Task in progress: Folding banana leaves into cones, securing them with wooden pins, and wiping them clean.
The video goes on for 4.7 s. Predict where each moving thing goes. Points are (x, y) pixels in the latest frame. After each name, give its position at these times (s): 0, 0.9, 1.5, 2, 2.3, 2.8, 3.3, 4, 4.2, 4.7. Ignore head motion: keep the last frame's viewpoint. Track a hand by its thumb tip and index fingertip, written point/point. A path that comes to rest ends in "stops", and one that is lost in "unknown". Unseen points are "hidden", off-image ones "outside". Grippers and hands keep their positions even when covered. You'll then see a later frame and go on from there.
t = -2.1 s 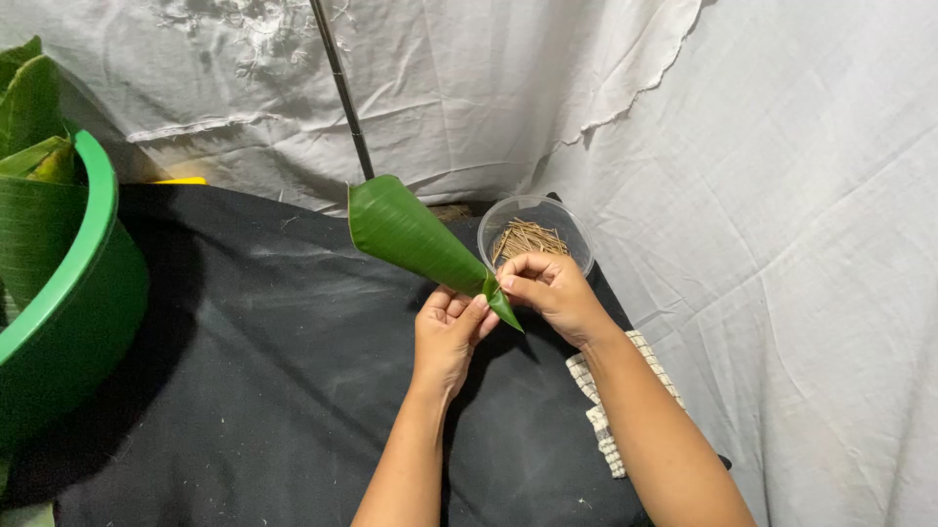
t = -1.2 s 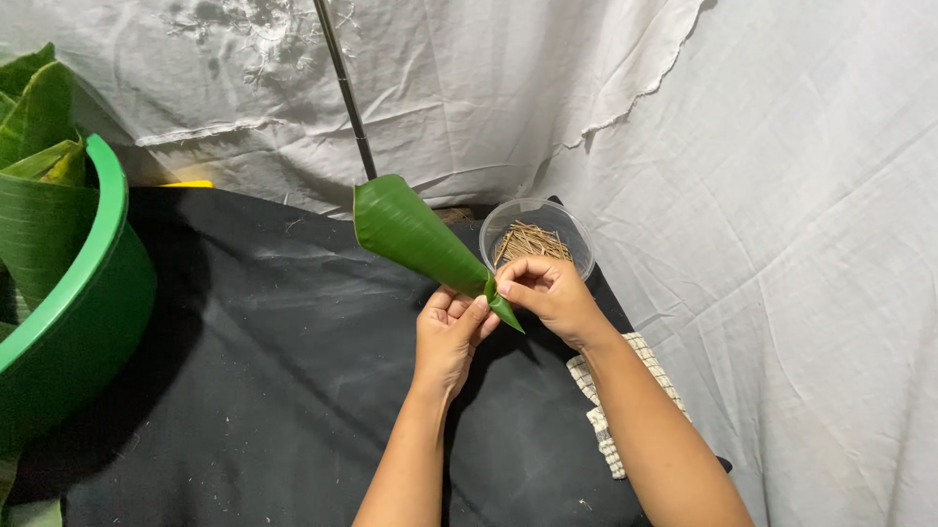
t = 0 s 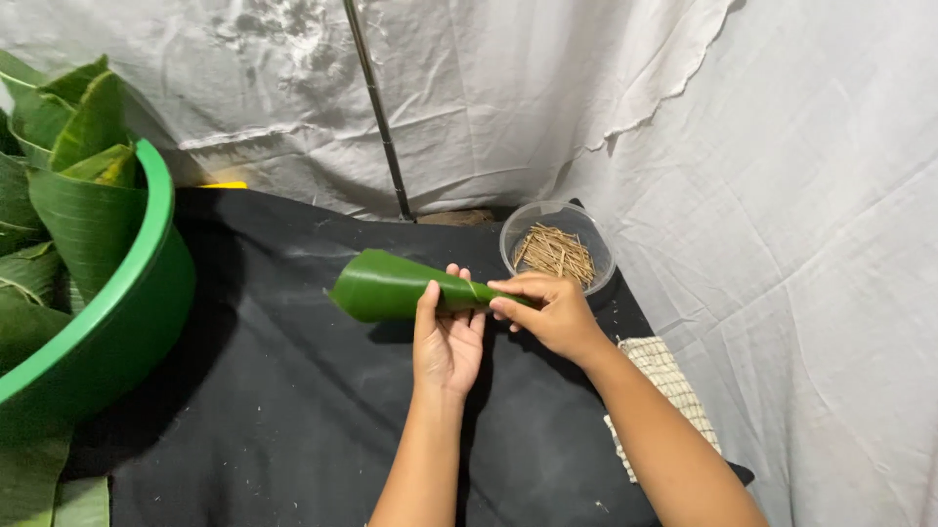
green banana leaf cone: (415, 288) (405, 294) (416, 295) (423, 294) (417, 293) (412, 293) (411, 289) (437, 271) (443, 269) (464, 274)
left hand: (437, 283)/(443, 277) (454, 279)/(435, 270) (420, 282)/(410, 274) (420, 282)/(407, 276) (420, 280)/(401, 283) (414, 281)/(398, 280) (417, 283)/(399, 275) (450, 282)/(396, 264) (472, 282)/(413, 265) (375, 297)/(441, 273)
right hand: (494, 305)/(491, 285) (491, 316)/(485, 291) (503, 297)/(496, 280) (496, 311)/(499, 291) (493, 317)/(491, 304) (497, 300)/(495, 288) (502, 295)/(496, 280) (513, 279)/(515, 240) (506, 297)/(495, 248) (561, 292)/(486, 255)

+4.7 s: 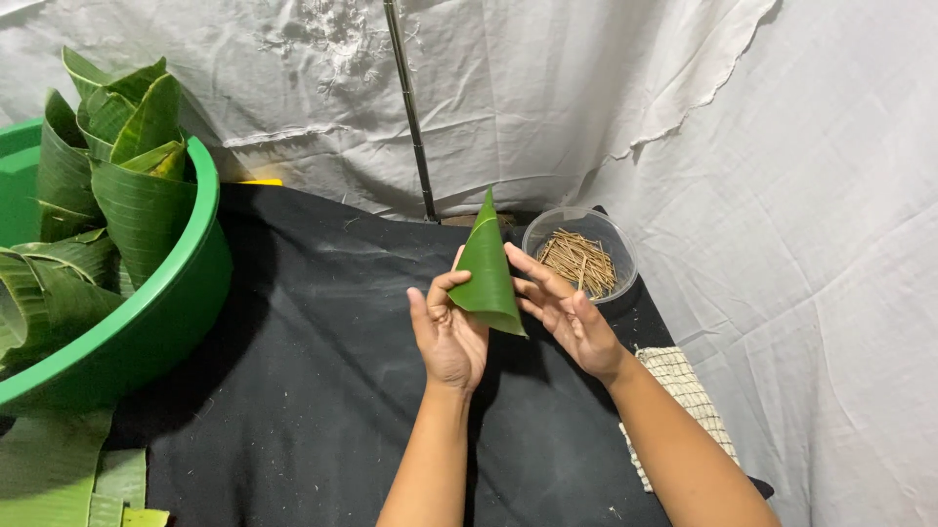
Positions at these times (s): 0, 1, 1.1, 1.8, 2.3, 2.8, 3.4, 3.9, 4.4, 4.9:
green banana leaf cone: (487, 275) (451, 299) (453, 299) (444, 304) (450, 302) (458, 300) (459, 300) (463, 302) (462, 306) (452, 303)
left hand: (400, 294)/(464, 274) (439, 283)/(432, 264) (451, 283)/(427, 265) (439, 277)/(419, 271) (452, 280)/(434, 272) (473, 285)/(448, 269) (451, 281)/(432, 271) (459, 286)/(436, 269) (426, 281)/(419, 272) (439, 282)/(435, 268)
right hand: (582, 296)/(509, 258) (511, 311)/(503, 280) (521, 294)/(516, 281) (496, 332)/(489, 322) (498, 335)/(483, 330) (510, 321)/(495, 284) (509, 336)/(488, 289) (545, 310)/(504, 286) (543, 320)/(498, 301) (525, 326)/(491, 312)

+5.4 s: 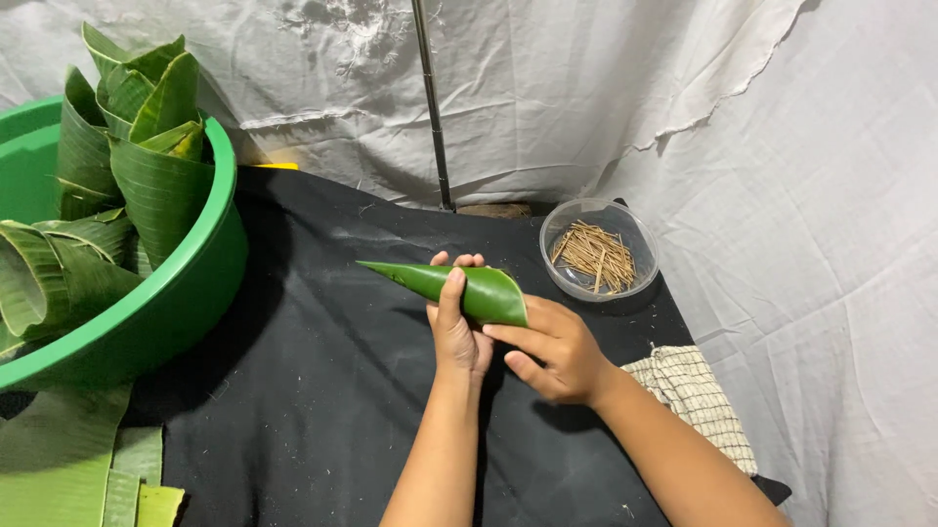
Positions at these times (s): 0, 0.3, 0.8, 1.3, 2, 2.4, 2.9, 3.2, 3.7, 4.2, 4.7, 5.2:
green banana leaf cone: (463, 290) (469, 294) (469, 288) (480, 287) (509, 277) (505, 278) (498, 283) (498, 276) (498, 278) (442, 275) (476, 258) (519, 237)
left hand: (462, 273)/(444, 258) (478, 275)/(453, 255) (475, 275)/(454, 256) (469, 275)/(457, 260) (440, 301)/(498, 247) (405, 308)/(497, 238) (504, 291)/(490, 241) (504, 278)/(470, 243) (475, 258)/(460, 253) (419, 261)/(425, 249) (510, 279)/(476, 256) (505, 274)/(507, 239)
right hand: (506, 353)/(484, 329) (553, 306)/(513, 286) (514, 348)/(492, 319) (504, 349)/(481, 306) (551, 277)/(553, 239) (548, 281)/(532, 256) (498, 351)/(508, 280) (508, 327)/(518, 288) (529, 318)/(563, 266) (508, 317)/(508, 297) (509, 316)/(512, 314) (530, 292)/(534, 285)

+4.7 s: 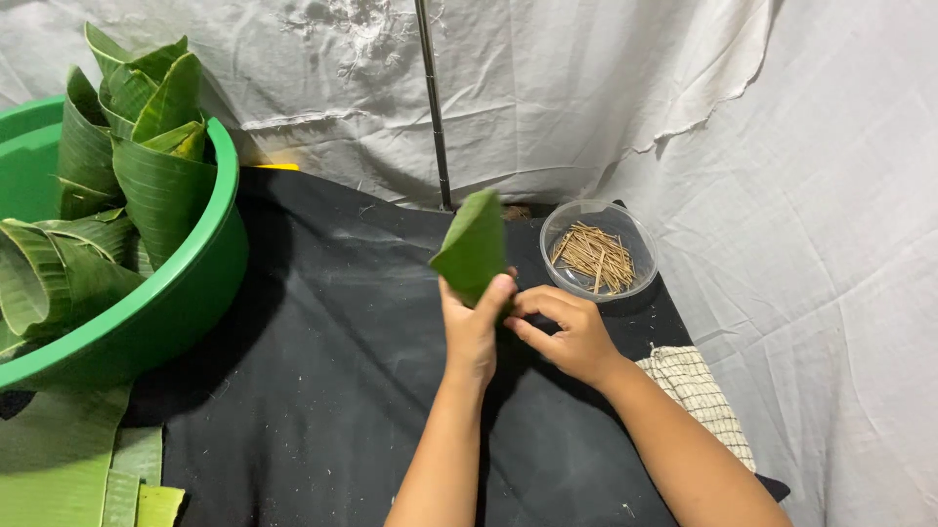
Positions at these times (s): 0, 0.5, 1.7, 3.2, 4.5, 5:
green banana leaf cone: (476, 259) (519, 238) (566, 214) (529, 253) (497, 290) (496, 290)
left hand: (509, 280)/(476, 257) (505, 275)/(507, 240) (534, 283)/(520, 258) (488, 268)/(447, 244) (497, 275)/(467, 252) (508, 278)/(472, 249)
right hand: (509, 317)/(511, 315) (530, 293)/(534, 285) (560, 272)/(617, 216) (565, 275)/(570, 261) (515, 325)/(517, 322) (533, 298)/(529, 308)

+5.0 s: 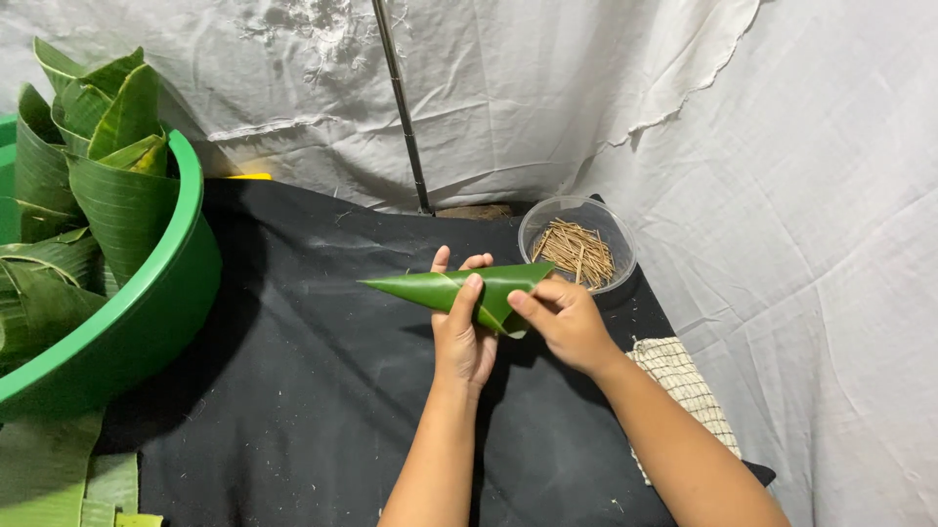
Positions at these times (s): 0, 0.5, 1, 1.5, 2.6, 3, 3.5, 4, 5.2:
green banana leaf cone: (475, 291) (476, 292) (480, 290) (473, 289) (458, 273) (467, 265) (465, 268) (459, 244) (418, 254)
left hand: (485, 279)/(449, 251) (480, 281)/(444, 250) (478, 278)/(444, 252) (469, 276)/(438, 254) (426, 278)/(433, 250) (385, 328)/(446, 238) (392, 287)/(451, 244) (495, 278)/(447, 250) (444, 286)/(464, 254)
right hand: (512, 297)/(509, 307) (515, 295)/(507, 295) (522, 286)/(513, 283) (499, 319)/(504, 294) (514, 285)/(520, 257) (511, 290)/(504, 263) (500, 307)/(496, 258) (499, 319)/(494, 265) (492, 316)/(483, 309)

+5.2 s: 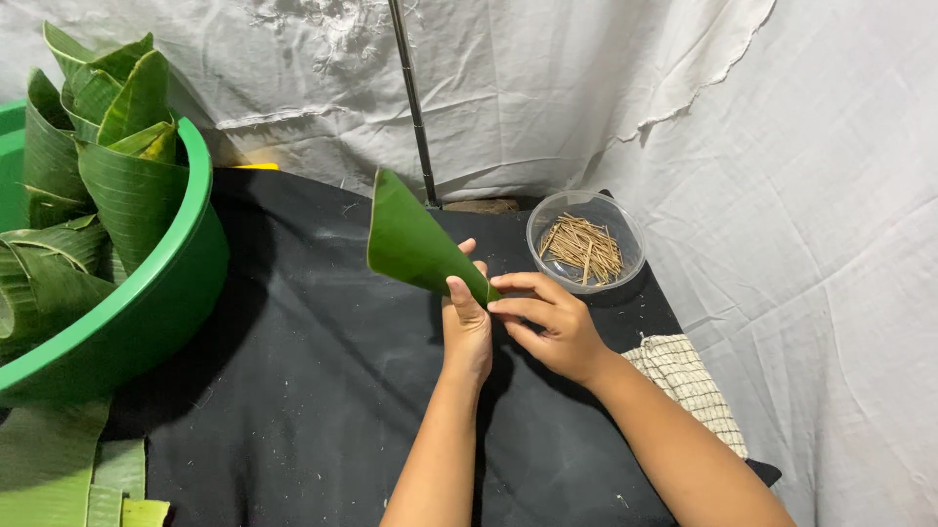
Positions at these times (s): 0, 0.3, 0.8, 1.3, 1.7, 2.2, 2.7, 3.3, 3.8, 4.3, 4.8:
green banana leaf cone: (425, 247) (408, 262) (408, 268) (413, 260) (427, 263) (427, 263) (460, 251) (486, 244) (497, 242) (488, 243) (445, 257)
left hand: (451, 280)/(471, 248) (471, 266)/(463, 248) (498, 268)/(480, 256) (496, 267)/(476, 253) (480, 265)/(463, 246) (469, 255)/(457, 253) (473, 260)/(379, 269) (477, 265)/(475, 269) (396, 281)/(464, 265) (466, 265)/(472, 274) (447, 258)/(405, 256)
right hand: (499, 311)/(491, 304) (504, 304)/(504, 283) (513, 293)/(509, 279) (512, 295)/(512, 285) (525, 282)/(523, 271) (519, 284)/(514, 270) (562, 251)/(560, 240) (584, 235)/(584, 225) (600, 229)/(599, 222) (592, 235)/(590, 227) (553, 264)/(552, 252)

